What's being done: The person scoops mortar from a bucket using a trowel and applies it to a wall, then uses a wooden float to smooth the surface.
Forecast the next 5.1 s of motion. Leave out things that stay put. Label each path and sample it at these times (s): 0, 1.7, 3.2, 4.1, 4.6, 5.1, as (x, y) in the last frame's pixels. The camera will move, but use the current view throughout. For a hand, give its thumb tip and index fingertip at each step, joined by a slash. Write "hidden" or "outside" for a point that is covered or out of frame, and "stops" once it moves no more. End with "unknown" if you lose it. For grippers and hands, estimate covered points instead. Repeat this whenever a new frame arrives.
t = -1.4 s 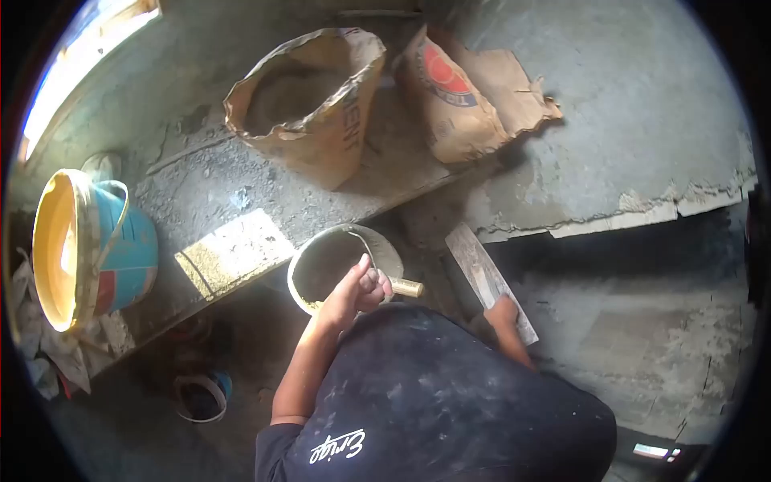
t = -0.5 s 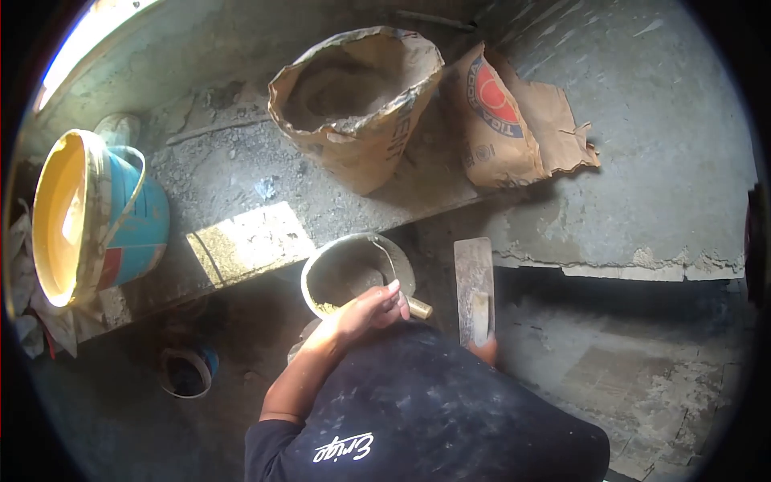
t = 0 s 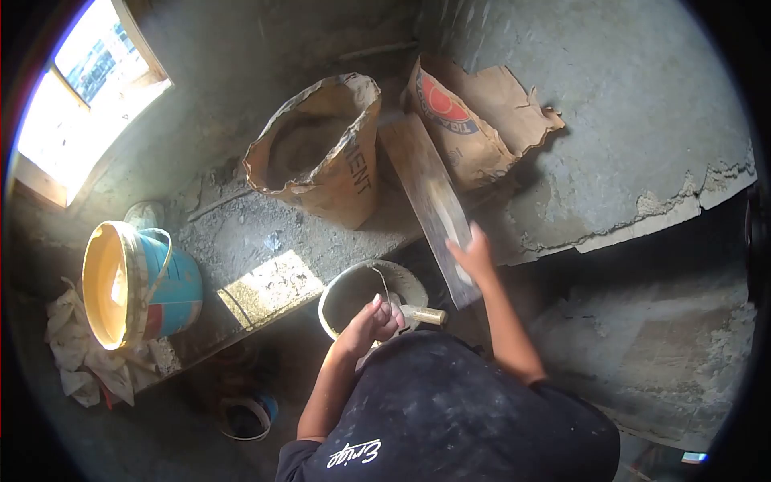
small grey mortar bucket: (369, 299) (346, 328) (401, 313) (397, 311) (411, 314) (417, 312)
pointed trowel with wooden handle: (412, 313) (392, 345) (443, 325) hidden hidden hidden
torn paper cement bag with red logo: (476, 120) (58, 268) (180, 191) (180, 191) (183, 190) (186, 173)
left hand: (373, 293)/(402, 321) (373, 301)/(393, 327) (422, 294)/(436, 316) (453, 345)/(426, 333) (178, 175)/(166, 199) (138, 146)/(142, 132)

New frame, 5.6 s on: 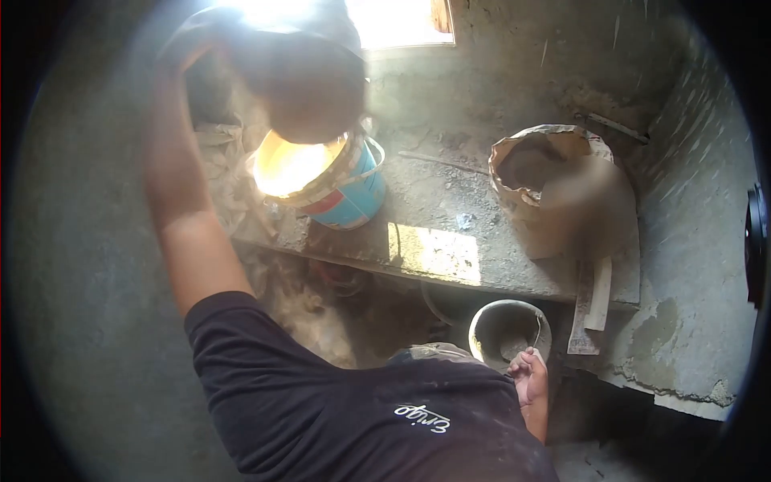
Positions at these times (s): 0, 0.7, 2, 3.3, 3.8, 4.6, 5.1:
small grey mortar bucket: (508, 334) (492, 328) (567, 382) (590, 397) (575, 396) (567, 363) (574, 375)
pointed trowel with wooden handle: hidden hidden (589, 414) (564, 425) (543, 453) (558, 434) (527, 409)
torn paper cement bag with red logo: (295, 75) (204, 159) (204, 159) (204, 159) hidden hidden hidden
left hand: (259, 28)/(260, 35) (294, 361)/(298, 372) (578, 385)/(573, 399) (602, 393)/(582, 413) (597, 376)/(563, 401) (583, 339)/(558, 370) (577, 371)/(561, 374)
right hand: (525, 355)/(529, 352) (519, 348)/(520, 344) (570, 402)/(563, 389) (564, 439)/(570, 437) outside (538, 471)/(553, 468) (515, 436)/(503, 441)

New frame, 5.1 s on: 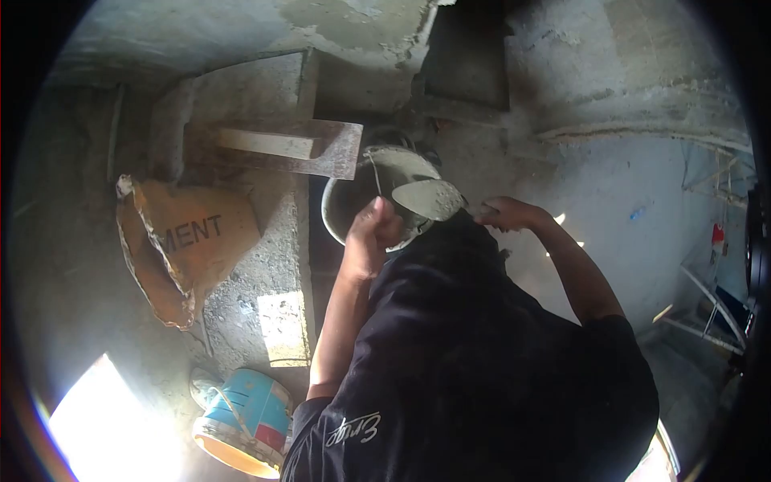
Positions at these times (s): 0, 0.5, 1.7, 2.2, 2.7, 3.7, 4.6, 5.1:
small grey mortar bucket: (379, 199) (408, 196) (389, 213) (408, 206) (412, 204) (351, 214) (356, 181) (356, 179)
pointed trowel with wooden handle: (446, 202) (507, 219) (471, 199) (470, 216) (471, 226) (439, 113) (396, 20) (377, 15)
left hand: (372, 199)/(378, 222) (384, 204)/(384, 230) (380, 190)/(415, 218) (397, 172)/(430, 207) (414, 160)/(445, 204) (326, 198)/(369, 214) (336, 183)/(374, 194) (335, 174)/(373, 186)
right hand: (481, 221)/(489, 227) (534, 239)/(540, 235) (506, 180)/(499, 172) (507, 199)/(503, 196) (501, 208)/(501, 207) (475, 163)/(475, 154) (439, 50)/(432, 44) (430, 50)/(429, 45)

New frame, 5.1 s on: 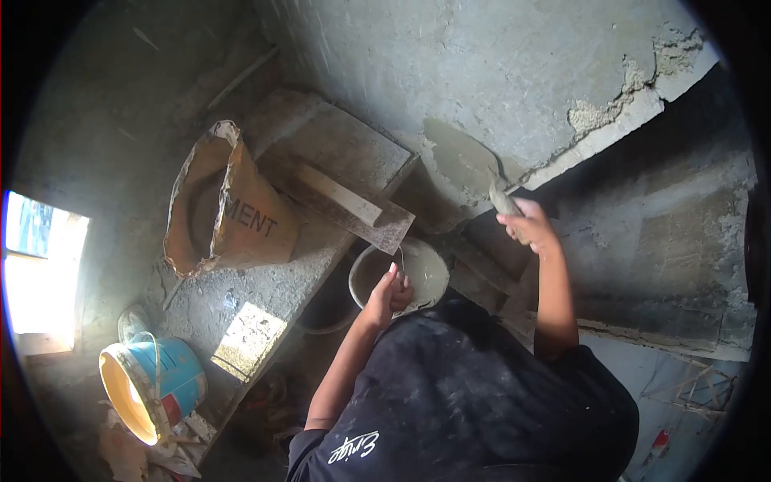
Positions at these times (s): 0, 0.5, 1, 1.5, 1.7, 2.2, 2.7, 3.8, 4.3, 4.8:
small grey mortar bucket: (399, 276) (392, 277) (390, 277) (392, 278) (395, 276) (395, 276) (395, 275) (382, 288) (398, 285) (419, 286)
pointed trowel with wooden handle: (484, 175) (486, 181) (483, 188) (480, 194) (484, 196) (487, 196) (479, 175) (479, 226) (456, 298) (458, 304)
left hand: (389, 263)/(405, 287) (388, 262)/(403, 285) (387, 263)/(402, 286) (390, 260)/(403, 284) (387, 258)/(402, 282) (389, 256)/(404, 279) (390, 255)/(405, 279) (368, 266)/(387, 293) (373, 261)/(393, 292) (428, 261)/(429, 300)
right hand: (500, 220)/(501, 215) (504, 224)/(502, 218) (502, 232)/(501, 227) (497, 242)/(497, 237) (498, 238)/(496, 235) (499, 238)/(498, 237) (497, 223)/(495, 219) (486, 276)/(488, 265) (493, 307)/(487, 289) (465, 305)/(468, 304)

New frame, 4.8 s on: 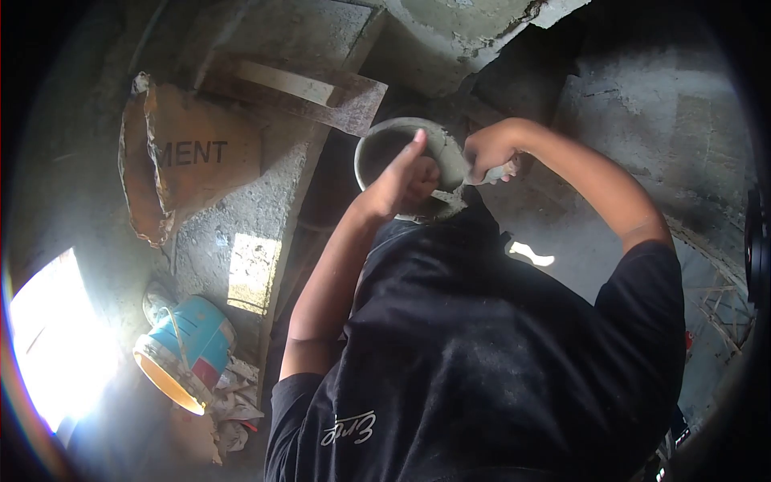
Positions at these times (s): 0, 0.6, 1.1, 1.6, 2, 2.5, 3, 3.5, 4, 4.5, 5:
small grey mortar bucket: (410, 167) (414, 155) (378, 166) (363, 186) (358, 191) (360, 187) (354, 193) (346, 201) (345, 206) (335, 212) (353, 197)
pointed trowel with wooden handle: (472, 181) (487, 185) (490, 117) (466, 31) (483, 36) (454, 20) (457, 28) (468, 75) (462, 7) (434, 19) (456, 95)
left hand: (415, 131)/(428, 182) (401, 134)/(418, 183) (352, 151)/(388, 180) (327, 180)/(372, 194) (326, 184)/(369, 196) (331, 173)/(372, 190) (337, 177)/(373, 196) (333, 184)/(367, 205) (331, 189)/(365, 209) (323, 194)/(357, 212) (337, 189)/(369, 188)
right hand: (480, 181)/(484, 178) (537, 177)/(523, 183) (531, 170)/(523, 147) (492, 73)/(499, 82) (507, 71)/(504, 80) (478, 55)/(476, 64) (477, 57)/(477, 68) (500, 134)/(502, 117) (496, 68)/(499, 36) (461, 72)/(467, 44) (473, 138)/(485, 120)

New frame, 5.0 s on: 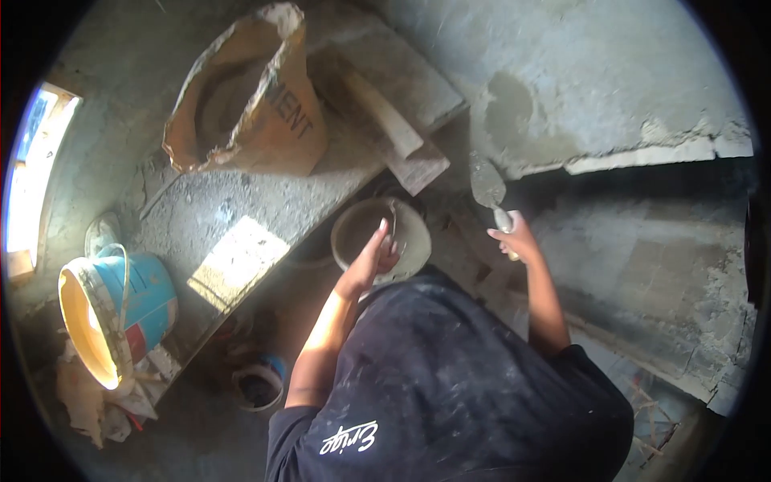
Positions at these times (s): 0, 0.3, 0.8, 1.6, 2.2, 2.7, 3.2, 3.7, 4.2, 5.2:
small grey mortar bucket: (381, 239) (389, 239) (421, 242) (414, 236) (384, 228) (374, 230) (364, 231) (362, 233) (366, 236) (359, 238)
pointed trowel with wooden handle: (492, 195) (467, 268) (405, 270) (440, 289) (516, 196) (517, 147) (538, 162) (535, 156) (532, 155) (523, 147)
left hand: (378, 224)/(390, 237) (383, 218)/(388, 255) (406, 213)/(391, 256) (394, 191)/(385, 236) (354, 201)/(365, 238) unknown
right hand: (492, 231)/(502, 221) (494, 296)/(493, 275) (419, 269)/(415, 278) (481, 328)/(467, 313) (514, 249)/(519, 226) (532, 175)/(525, 176) (554, 192)/(541, 190) (552, 186)/(537, 183) (550, 182)/(532, 180) (545, 174)/(531, 174)

